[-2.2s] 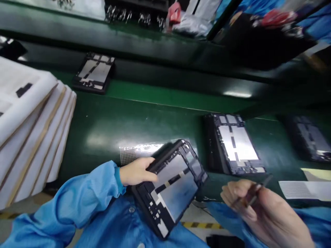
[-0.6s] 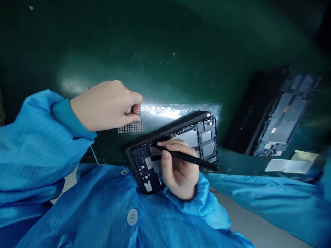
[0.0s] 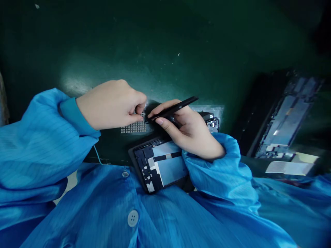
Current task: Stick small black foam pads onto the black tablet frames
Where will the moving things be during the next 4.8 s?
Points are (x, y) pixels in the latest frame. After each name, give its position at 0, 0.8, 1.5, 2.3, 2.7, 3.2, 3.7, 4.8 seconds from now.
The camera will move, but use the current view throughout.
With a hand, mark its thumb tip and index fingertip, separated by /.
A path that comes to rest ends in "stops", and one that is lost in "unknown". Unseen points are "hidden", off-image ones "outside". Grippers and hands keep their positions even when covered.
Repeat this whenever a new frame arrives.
black tweezers: (173, 109) (200, 154) (173, 117) (230, 142) (228, 141) (175, 122) (224, 123) (176, 123)
right hand: (154, 120)/(150, 115) (175, 150)/(178, 147) (152, 124)/(149, 121) (209, 135)/(212, 132) (204, 135)/(207, 132) (156, 130)/(151, 127) (194, 125)/(192, 123) (153, 129)/(149, 128)

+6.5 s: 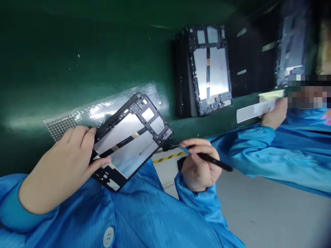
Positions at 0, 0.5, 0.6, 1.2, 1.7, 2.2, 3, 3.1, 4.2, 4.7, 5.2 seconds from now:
black tweezers: (208, 158) (165, 104) (101, 29) (117, 48) (130, 62) (122, 115) (73, 97) (91, 105) (80, 101) (114, 137) (109, 139)
black tablet frame with silver panel: (130, 141) (105, 77) (30, 20) outside outside outside hidden hidden hidden hidden hidden
black tablet frame with silver panel: hidden outside outside outside (89, 7) (120, 155) (117, 144) stops
left hand: (112, 160)/(102, 130) outside outside (60, 127)/(69, 132) (58, 18)/(88, 42) (92, 154)/(98, 141) (71, 122)/(75, 127) (70, 121)/(74, 127) (71, 123)/(72, 127) (73, 124)/(71, 128) (69, 120)/(70, 127)
right hand: (187, 149)/(182, 151) (125, 91)/(144, 81) outside/(74, 10) outside (97, 22)/(114, 58) (99, 125)/(99, 121) (67, 117)/(69, 113) (81, 122)/(81, 116) (69, 118)/(70, 113) (108, 137)/(106, 134) (97, 139)/(87, 131)

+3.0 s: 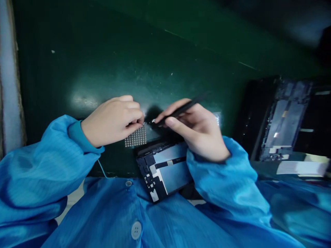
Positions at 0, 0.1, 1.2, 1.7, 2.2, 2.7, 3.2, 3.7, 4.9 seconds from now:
black tweezers: (181, 110) (199, 125) (172, 112) (200, 160) (203, 163) (171, 117) (245, 147) (229, 150) (239, 144)
right hand: (162, 125)/(161, 120) (173, 133)/(173, 127) (152, 122)/(151, 117) (185, 155)/(189, 153) (171, 152)/(175, 145) (153, 125)/(150, 122) (218, 139)/(222, 137) (203, 144)/(210, 138) (213, 138)/(216, 136)

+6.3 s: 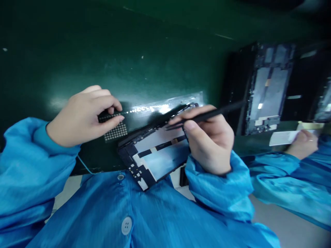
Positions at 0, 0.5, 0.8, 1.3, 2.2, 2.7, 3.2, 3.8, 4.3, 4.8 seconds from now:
black tweezers: (204, 116) (233, 160) (232, 161) (215, 174) hidden hidden hidden (138, 107) (138, 104) (165, 154)
black tablet frame with silver panel: (159, 147) (169, 146) (168, 145) (165, 146) hidden hidden hidden hidden hidden hidden
black tablet frame with silver panel: hidden hidden hidden hidden hidden outside (202, 127) (159, 151) stops
left hand: (123, 117)/(120, 117) (145, 155)/(140, 127) (147, 157)/(143, 121) (155, 160)/(150, 127) (127, 139)/(133, 129) unknown
right hand: (182, 123)/(181, 119) (211, 156)/(215, 154) (211, 157)/(215, 156) (193, 174)/(188, 172) unknown

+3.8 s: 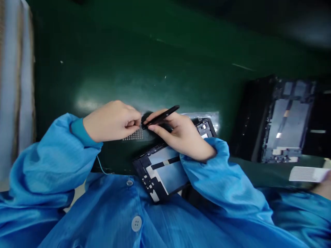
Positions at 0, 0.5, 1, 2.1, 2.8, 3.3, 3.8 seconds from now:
black tweezers: (161, 116) (163, 114) (182, 163) (176, 127) (192, 160) (163, 122) (226, 141)
right hand: (147, 126)/(144, 121) (148, 125)/(148, 123) (161, 159)/(162, 157) (155, 136)/(156, 132) (160, 152)/(160, 146) (145, 132)/(144, 128) (200, 138)/(206, 136)

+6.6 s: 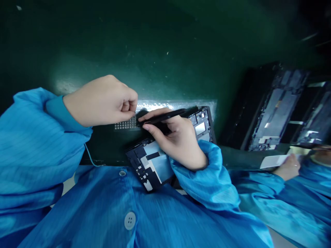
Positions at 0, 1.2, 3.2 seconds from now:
black tweezers: (163, 117) (242, 168) hidden
black tablet frame with silver panel: (170, 149) (165, 143) outside
left hand: (129, 110)/(126, 114) (155, 161)/(152, 128) unknown
right hand: (143, 124)/(140, 121) (217, 160)/(226, 160) outside

